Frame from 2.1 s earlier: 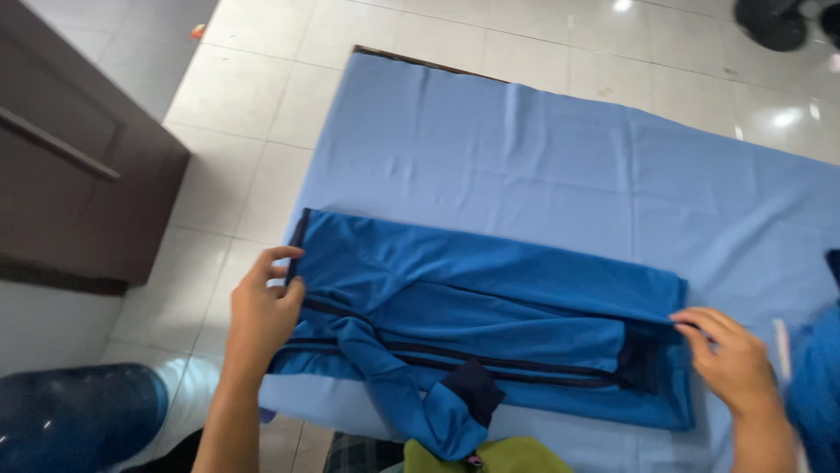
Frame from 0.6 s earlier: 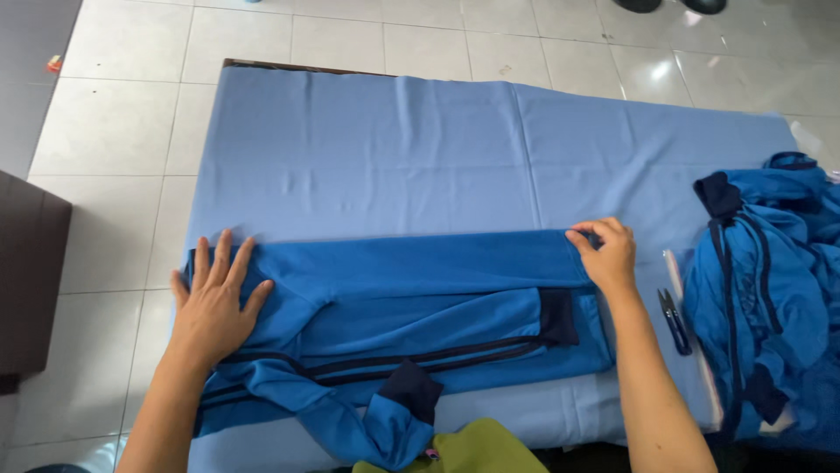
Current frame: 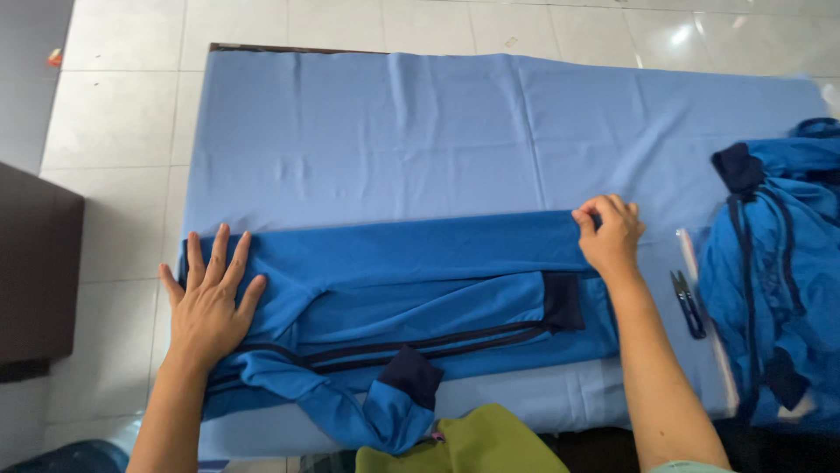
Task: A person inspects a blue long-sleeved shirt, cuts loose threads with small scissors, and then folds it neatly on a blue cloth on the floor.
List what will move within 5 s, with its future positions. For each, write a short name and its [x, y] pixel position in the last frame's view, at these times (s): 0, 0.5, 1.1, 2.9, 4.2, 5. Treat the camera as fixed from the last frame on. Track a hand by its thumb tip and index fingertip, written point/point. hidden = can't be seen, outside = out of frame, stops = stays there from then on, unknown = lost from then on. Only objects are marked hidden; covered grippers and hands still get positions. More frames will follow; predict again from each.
blue long-sleeved shirt with navy collar: [400, 315] [386, 320] [387, 314] [387, 308] [385, 311] [385, 329]
left hand: [262, 287]/[245, 240] [196, 297]/[223, 303] [205, 283]/[218, 301] outside [252, 275]/[249, 279] [240, 282]/[250, 275]
right hand: [578, 219]/[584, 226] [402, 419]/[408, 395] [523, 273]/[542, 277] [533, 252]/[538, 271] [546, 263]/[550, 277] [602, 396]/[595, 395]

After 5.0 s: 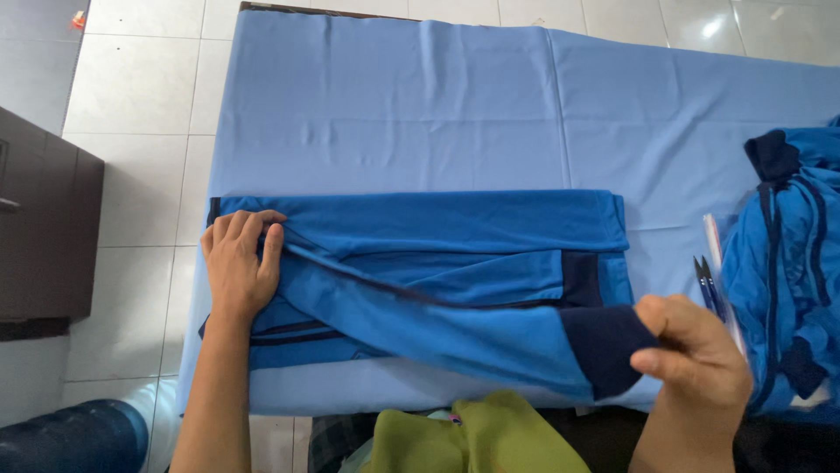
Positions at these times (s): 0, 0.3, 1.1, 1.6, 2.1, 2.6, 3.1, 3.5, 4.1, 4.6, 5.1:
blue long-sleeved shirt with navy collar: [420, 286] [429, 273] [423, 277] [419, 274] [418, 276] [416, 278] [410, 278] [393, 277] [398, 280] [396, 280] [383, 273]
left hand: [278, 234]/[285, 230] [296, 238]/[287, 226] [403, 300]/[379, 237] [400, 300]/[401, 299] [415, 320]/[402, 316] [495, 316]/[495, 262] [579, 309]/[573, 246] [544, 308]/[548, 264] [548, 296]/[550, 244] [540, 281]/[547, 246] [551, 285]/[550, 258]
right hand: [640, 360]/[632, 361] [613, 268]/[629, 229] [605, 243]/[640, 198] [565, 215]/[573, 230] [575, 233]/[586, 195] [597, 247]/[631, 226] [603, 243]/[614, 224] [565, 279]/[559, 244] [581, 256]/[568, 219] [553, 312]/[581, 300] [495, 379]/[484, 362]

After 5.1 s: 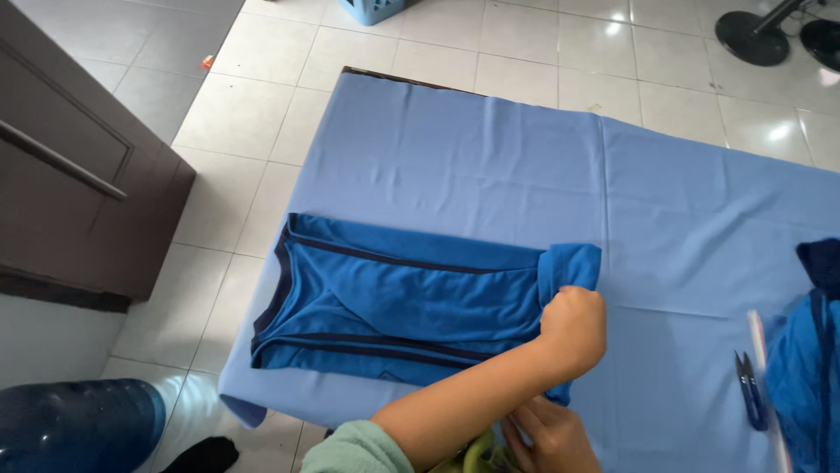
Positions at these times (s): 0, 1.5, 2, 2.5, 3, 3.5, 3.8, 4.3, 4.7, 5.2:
blue long-sleeved shirt with navy collar: [420, 305] [339, 294] [340, 294] [340, 297] [340, 300] [332, 299] [399, 298] [475, 313] [480, 314] [471, 313]
left hand: [579, 347]/[581, 321] [295, 228]/[274, 231] [303, 224]/[299, 222] [303, 222]/[299, 226] [294, 222]/[293, 223] [276, 231]/[293, 239] [263, 229]/[296, 231] [409, 247]/[392, 242] [409, 242]/[406, 241] [462, 270]/[448, 225]
right hand: [511, 426]/[502, 406] [270, 391]/[261, 320] [287, 319]/[295, 294] [310, 277]/[309, 279] outside/[251, 467] [297, 356]/[275, 332] [477, 285]/[468, 260] [550, 268]/[550, 273] [540, 241]/[542, 248] [511, 245]/[504, 237]

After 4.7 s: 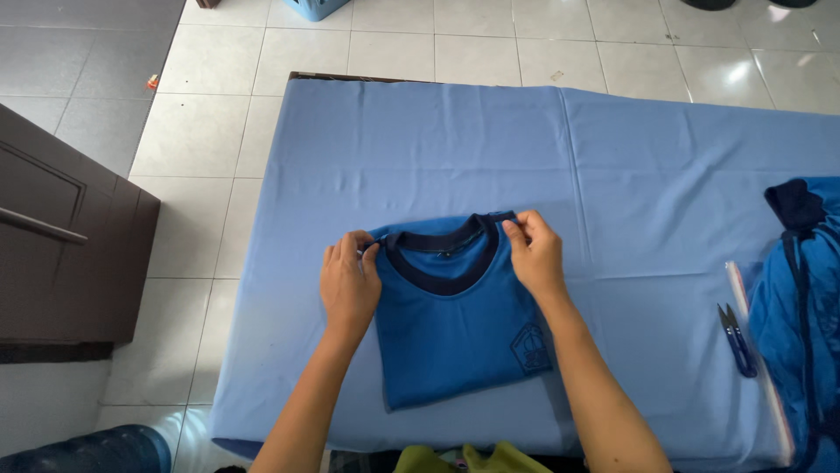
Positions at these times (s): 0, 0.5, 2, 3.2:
blue long-sleeved shirt with navy collar: [459, 313] [450, 314] [454, 311] [718, 144]
left hand: [375, 253]/[371, 253] [433, 274]/[412, 230] [391, 262]/[371, 237] [677, 96]/[652, 80]
right hand: [509, 230]/[512, 237] [479, 241]/[470, 234] [584, 413]/[613, 434] [780, 117]/[790, 106]

